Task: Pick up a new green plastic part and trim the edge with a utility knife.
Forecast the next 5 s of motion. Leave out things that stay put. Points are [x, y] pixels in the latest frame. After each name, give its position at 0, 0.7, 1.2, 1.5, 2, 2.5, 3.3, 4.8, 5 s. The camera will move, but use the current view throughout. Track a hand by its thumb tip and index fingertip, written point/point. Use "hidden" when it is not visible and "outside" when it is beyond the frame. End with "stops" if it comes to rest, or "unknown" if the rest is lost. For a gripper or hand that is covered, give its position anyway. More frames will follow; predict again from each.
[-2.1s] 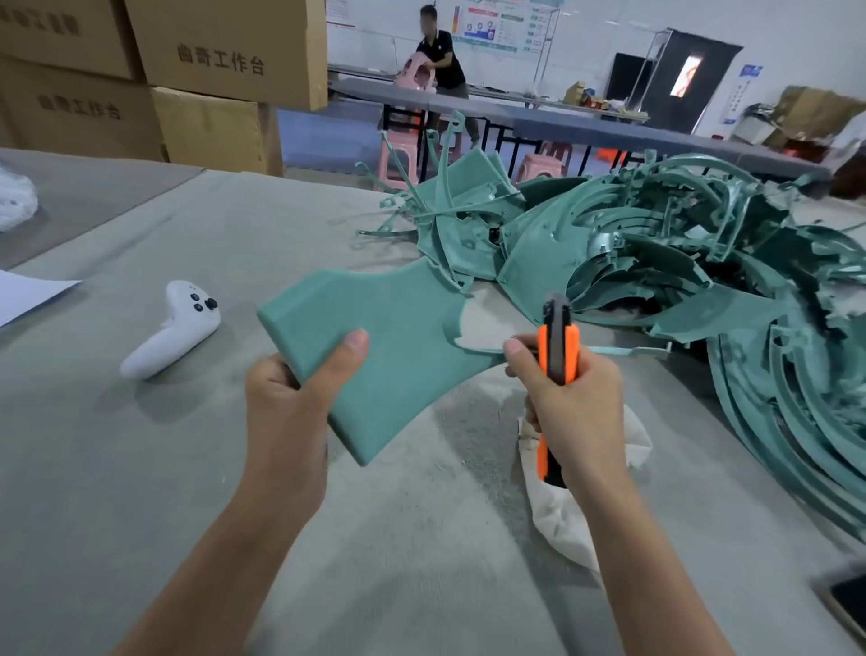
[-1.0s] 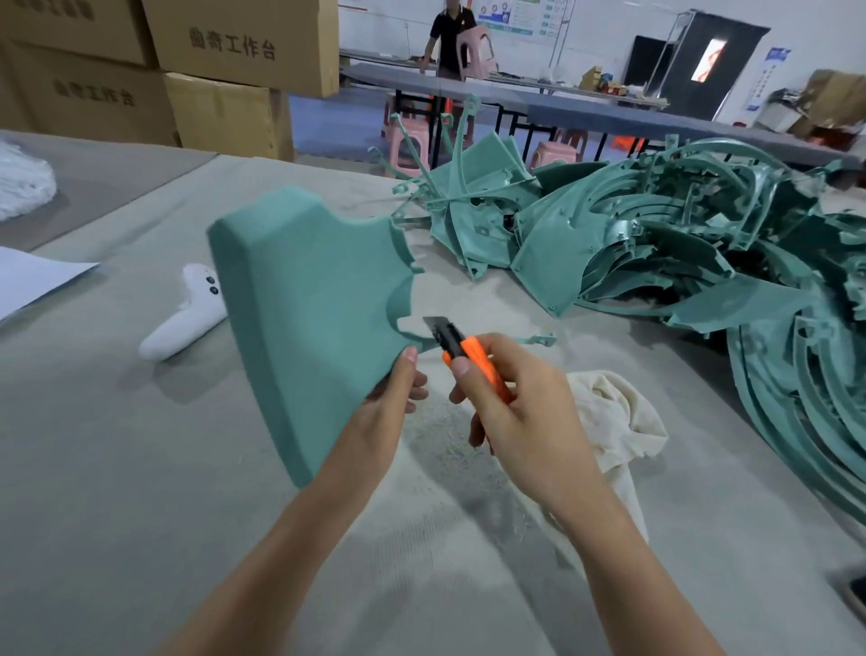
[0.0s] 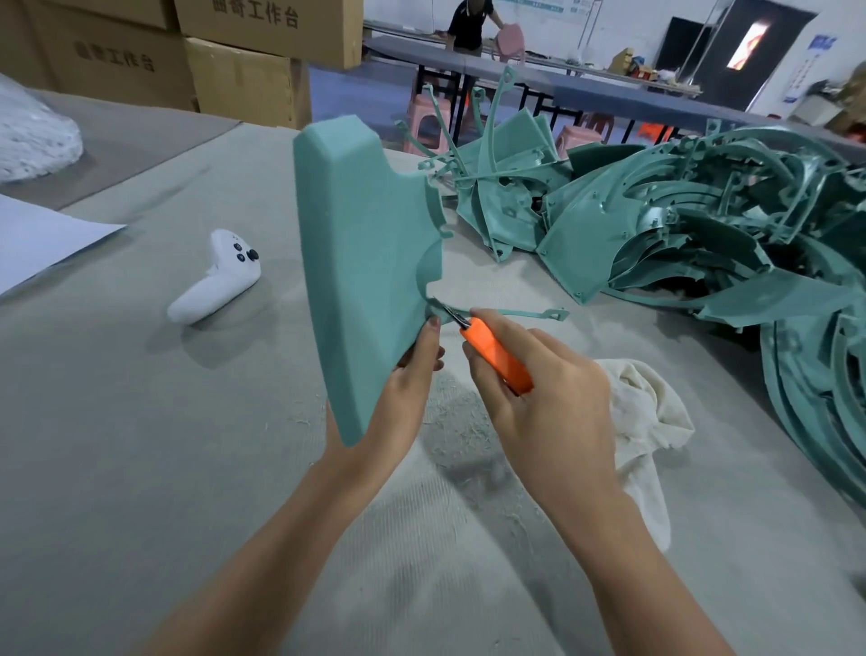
green plastic part: [372, 264] [369, 260] [350, 259] [325, 253] [353, 256] [370, 257] [383, 258] [405, 265] [391, 266]
orange and black utility knife: [506, 363] [500, 360] [497, 362] [540, 348] [514, 357] [519, 360] [514, 359] [503, 361] [496, 357]
left hand: [431, 316]/[440, 339] [426, 317]/[434, 329] [429, 317]/[453, 350] [431, 317]/[458, 360] [437, 318]/[460, 360] [441, 326]/[455, 366] [436, 328]/[450, 364] [424, 323]/[428, 348] [418, 320]/[422, 337]
right hand: [467, 349]/[473, 312] [467, 346]/[476, 308] [467, 352]/[477, 313] [515, 326]/[519, 301] [476, 339]/[472, 342] [481, 345]/[475, 357] [481, 340]/[480, 335] [468, 345]/[466, 325] [464, 342]/[462, 320]

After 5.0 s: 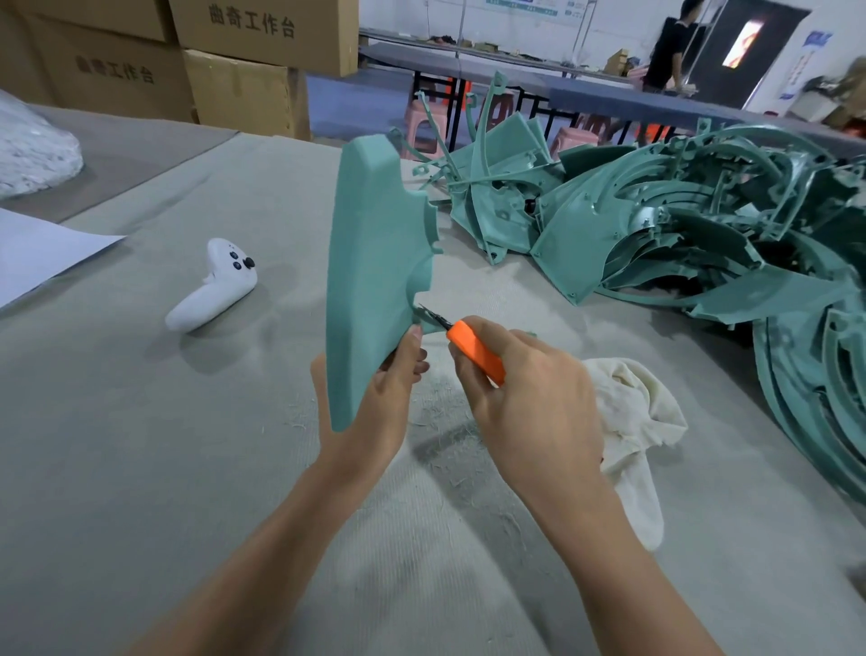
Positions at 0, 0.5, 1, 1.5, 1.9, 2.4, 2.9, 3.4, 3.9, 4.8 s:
green plastic part: [382, 271] [361, 270] [323, 254] [337, 256] [350, 254] [366, 260] [353, 253] [363, 254] [366, 254] [380, 258]
orange and black utility knife: [484, 358] [514, 358] [511, 353] [497, 356] [488, 362] [498, 360] [511, 357] [501, 419] [503, 431] [488, 431]
left hand: [409, 324]/[414, 340] [430, 322]/[448, 355] [420, 317]/[430, 322] [425, 316]/[434, 327] [426, 321]/[431, 339] [426, 321]/[432, 332] [416, 326]/[422, 350] [431, 323]/[438, 337] [432, 329]/[437, 342] [420, 336]/[411, 387]
right hand: [453, 344]/[452, 322] [488, 336]/[487, 324] [476, 331]/[475, 344] [463, 338]/[457, 339] [451, 346]/[440, 355] [463, 343]/[463, 363] [473, 345]/[477, 370] [464, 348]/[447, 372] [459, 345]/[426, 376] [455, 342]/[433, 369]

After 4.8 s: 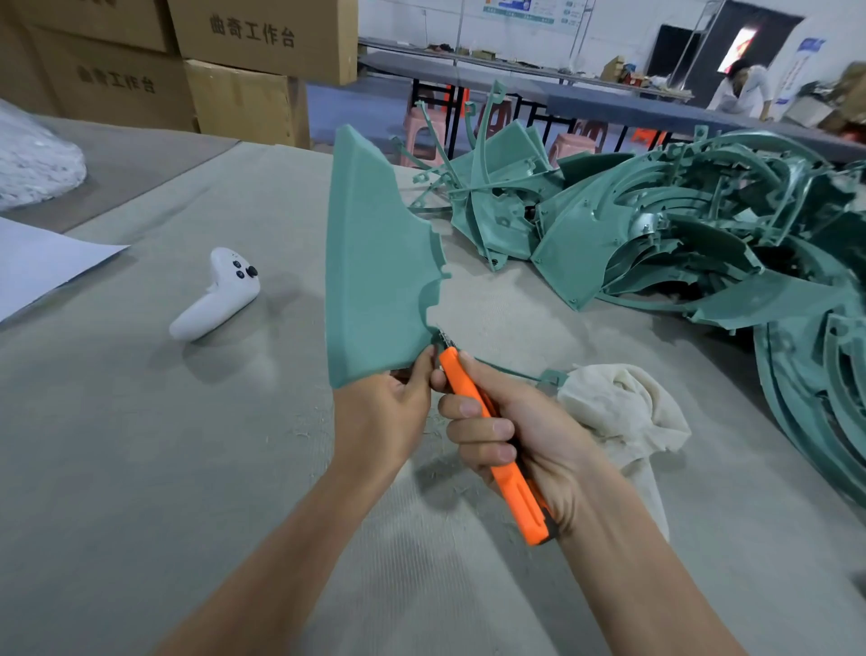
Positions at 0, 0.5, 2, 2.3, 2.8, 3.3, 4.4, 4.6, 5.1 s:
green plastic part: [383, 268] [381, 273] [315, 266] [309, 271] [301, 277] [296, 282] [326, 290] [330, 291] [357, 296]
orange and black utility knife: [492, 440] [479, 427] [531, 359] [520, 363] [511, 374] [503, 370] [550, 363] [519, 378] [481, 401]
left hand: [423, 344]/[415, 395] [413, 372]/[413, 387] [397, 327]/[409, 336] [393, 322]/[408, 340] [395, 327]/[411, 340] [397, 323]/[413, 335] [420, 325]/[446, 313] [419, 329]/[449, 326] [431, 338]/[447, 344]
right hand: [459, 351]/[437, 378] [441, 342]/[431, 368] [515, 354]/[516, 332] [509, 357]/[523, 349] [494, 354]/[507, 351] [484, 357]/[495, 347] [536, 346]/[551, 344] [503, 358]/[517, 353] [453, 359]/[472, 362]

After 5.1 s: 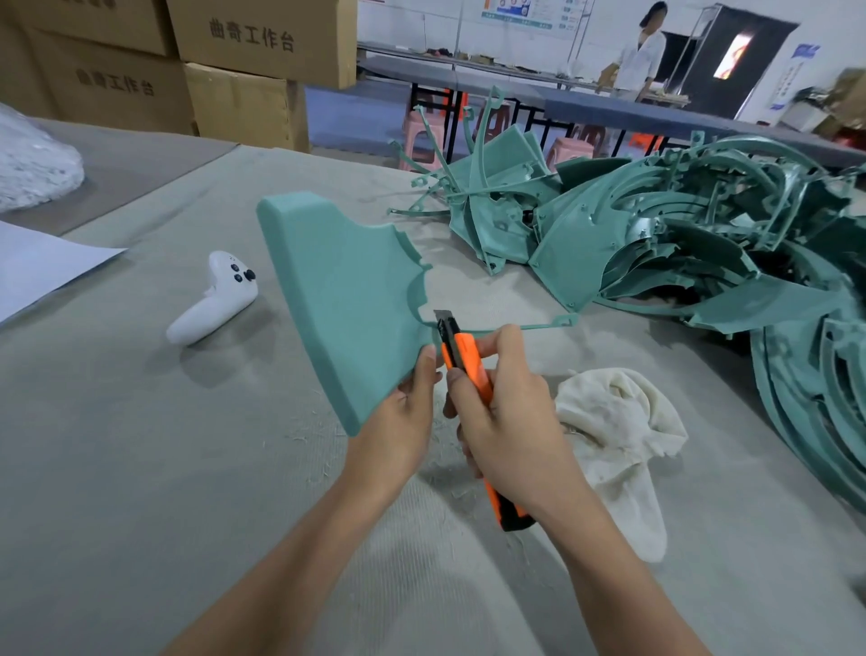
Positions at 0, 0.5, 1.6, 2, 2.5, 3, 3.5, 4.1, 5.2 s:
green plastic part: [355, 300] [333, 291] [292, 292] [289, 293] [296, 291] [323, 289] [334, 285] [309, 287] [316, 289]
orange and black utility knife: [478, 406] [559, 385] [534, 395] [511, 380] [530, 350] [480, 364] [527, 354] [541, 348] [448, 368]
left hand: [428, 343]/[445, 348] [420, 331]/[450, 329] [391, 327]/[413, 329] [388, 327]/[410, 330] [392, 328]/[413, 328] [405, 324]/[436, 319] [403, 328]/[426, 340] [395, 327]/[431, 341] [401, 334]/[422, 339]
right hand: [451, 363]/[469, 367] [540, 353]/[552, 346] [515, 357]/[498, 318] [505, 364]/[481, 339] [528, 369]/[535, 305] [489, 392]/[483, 318] [546, 386]/[539, 315] [552, 378]/[555, 315] [456, 390]/[429, 321]

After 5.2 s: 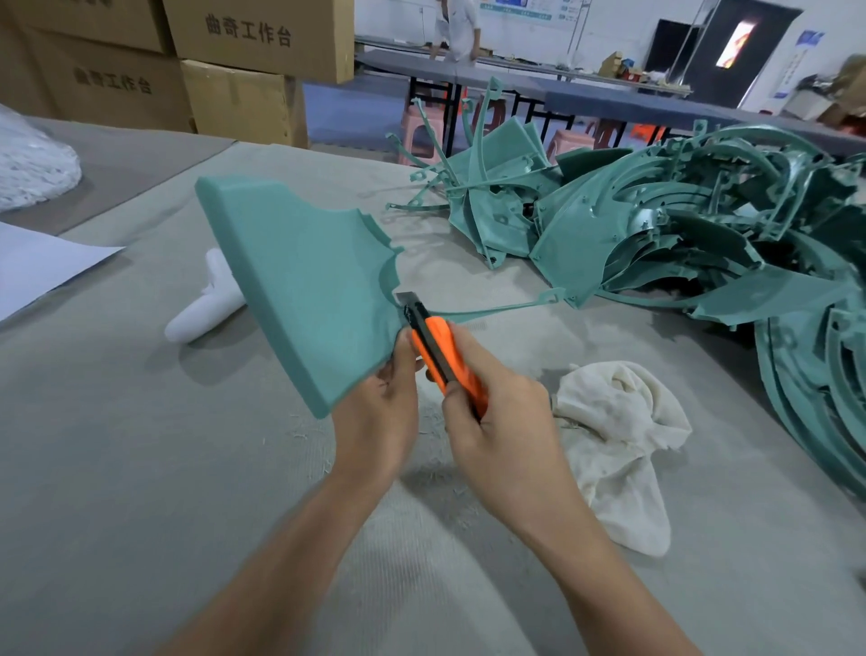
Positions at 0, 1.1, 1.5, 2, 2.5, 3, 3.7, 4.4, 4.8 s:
green plastic part: [314, 284] [378, 297] [312, 278] [377, 278] [377, 274] [390, 291] [395, 311] [393, 304] [388, 298]
orange and black utility knife: [448, 363] [503, 400] [680, 330] [495, 341] [488, 338] [506, 331] [499, 351] stops
left hand: [401, 329]/[422, 333] [419, 369]/[403, 349] [378, 342]/[372, 363] [410, 318]/[409, 376] [426, 325]/[428, 375] [440, 325]/[453, 367] [428, 324]/[457, 346] [428, 323]/[456, 342] [428, 324]/[452, 348]
right hand: [456, 385]/[428, 315] [479, 364]/[440, 351] [671, 304]/[678, 257] [486, 358]/[477, 318] [480, 355]/[470, 322] [499, 347]/[499, 298] [488, 356]/[488, 298] [491, 348]/[489, 310] [491, 349]/[479, 319]

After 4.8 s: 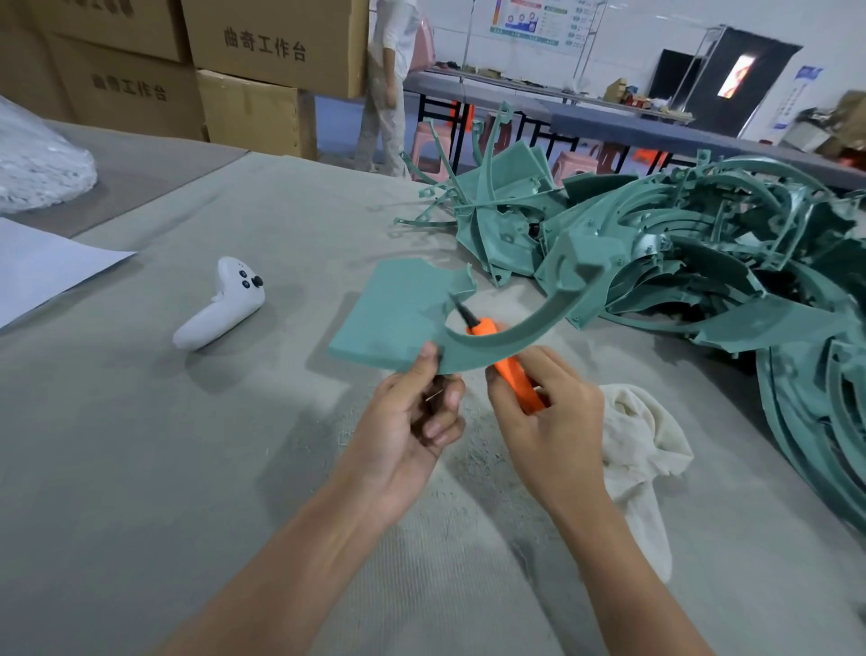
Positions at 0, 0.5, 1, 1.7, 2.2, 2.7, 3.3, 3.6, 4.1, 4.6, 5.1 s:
green plastic part: [399, 315] [394, 302] [421, 283] [426, 282] [397, 279] [307, 279] [309, 253] [313, 252] [292, 298] [368, 289] [484, 347]
orange and black utility knife: [506, 365] [543, 350] [586, 349] [598, 349] [653, 359] [604, 381] [667, 375] [713, 347] [574, 425] [530, 428] [530, 428]
white cloth rag: [641, 453] [641, 453] [641, 453] [641, 453] [641, 453] [641, 453] [641, 453] [641, 453] [641, 453] [663, 445] [672, 345]
left hand: [437, 342]/[461, 367] [430, 347]/[424, 381] [428, 353]/[413, 399] [429, 359]/[415, 396] [409, 339]/[395, 380] [375, 314]/[389, 359] [376, 319]/[363, 380] [387, 322]/[384, 378] [315, 325]/[326, 348] [390, 329]/[402, 360] [448, 403]/[465, 415]
right hand: [497, 369]/[486, 338] [521, 363]/[525, 348] [550, 361]/[553, 312] [556, 364]/[563, 311] [556, 374]/[561, 319] [569, 361]/[574, 326] [586, 334]/[592, 325] [576, 349]/[566, 356] [532, 402]/[533, 386] [575, 399]/[565, 378] [692, 315]/[682, 339]

